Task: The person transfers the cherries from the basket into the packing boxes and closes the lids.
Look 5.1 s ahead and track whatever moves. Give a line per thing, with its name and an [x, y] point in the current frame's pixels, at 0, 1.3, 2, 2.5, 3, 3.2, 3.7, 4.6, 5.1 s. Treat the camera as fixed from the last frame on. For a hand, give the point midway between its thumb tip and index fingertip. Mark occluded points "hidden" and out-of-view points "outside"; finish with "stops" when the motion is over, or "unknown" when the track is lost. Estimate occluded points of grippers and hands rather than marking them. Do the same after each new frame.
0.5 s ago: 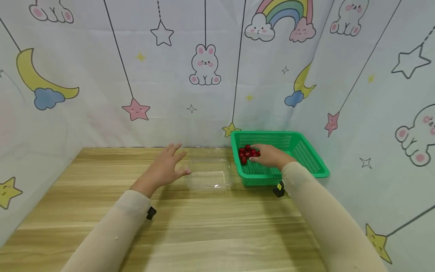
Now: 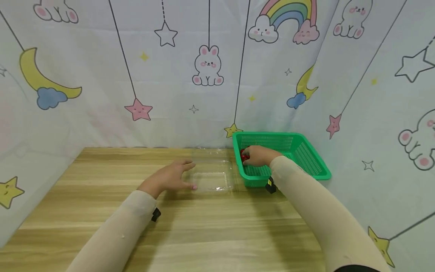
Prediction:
red cherry: hidden hidden hidden hidden [220, 155] [213, 164] [210, 168] [205, 176] [205, 176]
right hand: [238, 159] [239, 162] [243, 161] [244, 146] [214, 160] [208, 169] [204, 180] [227, 148] [250, 148]

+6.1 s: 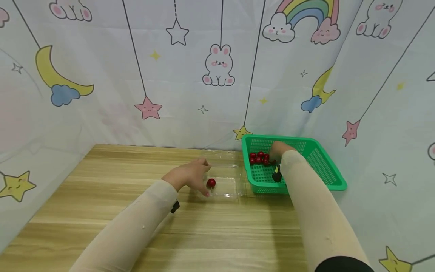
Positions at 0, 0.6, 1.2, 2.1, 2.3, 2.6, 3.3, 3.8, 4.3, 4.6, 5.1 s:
red cherry: [273, 159] [275, 160] hidden hidden hidden hidden [214, 186] stops
right hand: [267, 158] [268, 161] [253, 149] [214, 181] [212, 183] [211, 183] [238, 151] [261, 151] [260, 162] stops

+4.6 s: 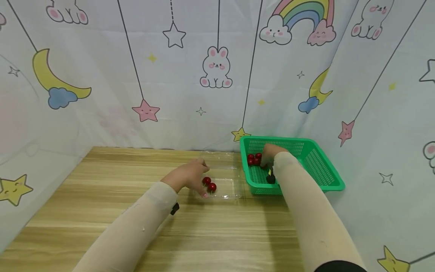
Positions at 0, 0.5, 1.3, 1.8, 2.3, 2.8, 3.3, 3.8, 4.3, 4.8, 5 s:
red cherry: [264, 165] [264, 164] [242, 154] [218, 183] [211, 182] stops
right hand: [258, 165] [260, 164] [238, 155] [216, 184] [209, 191] [219, 169] [254, 152] [260, 153] [257, 157] [260, 163] [259, 163]

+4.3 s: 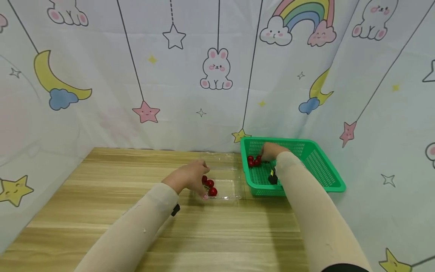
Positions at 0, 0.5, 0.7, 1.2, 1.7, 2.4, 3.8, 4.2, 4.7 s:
red cherry: [266, 161] [266, 162] [266, 162] [265, 160] [254, 150] [221, 178] [217, 187] stops
right hand: [257, 158] [261, 165] [259, 165] [260, 161] [248, 150] [217, 178] [222, 163] [238, 146] [249, 148]

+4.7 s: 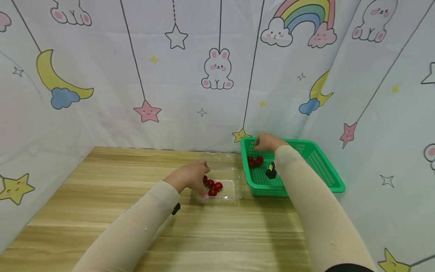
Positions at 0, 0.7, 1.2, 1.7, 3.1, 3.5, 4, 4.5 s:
red cherry: [260, 159] [260, 159] [262, 162] [262, 155] [222, 185] [222, 191] stops
right hand: [249, 148] [254, 158] [259, 164] [255, 156] [218, 184] [217, 188] [224, 162] [248, 152]

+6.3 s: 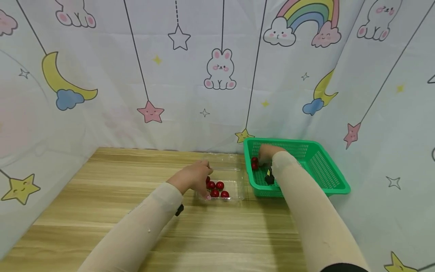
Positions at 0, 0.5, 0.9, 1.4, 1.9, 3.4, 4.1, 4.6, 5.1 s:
red cherry: [261, 164] [258, 152] [238, 158] [226, 184] stops
red cherry: [254, 160] [254, 160] [254, 160] [254, 160] [254, 160] [254, 159] [255, 159] [237, 154] [218, 179]
right hand: [258, 161] [256, 149] [233, 160] [222, 184] [220, 184] [248, 160] [248, 159] [232, 155] [215, 183]

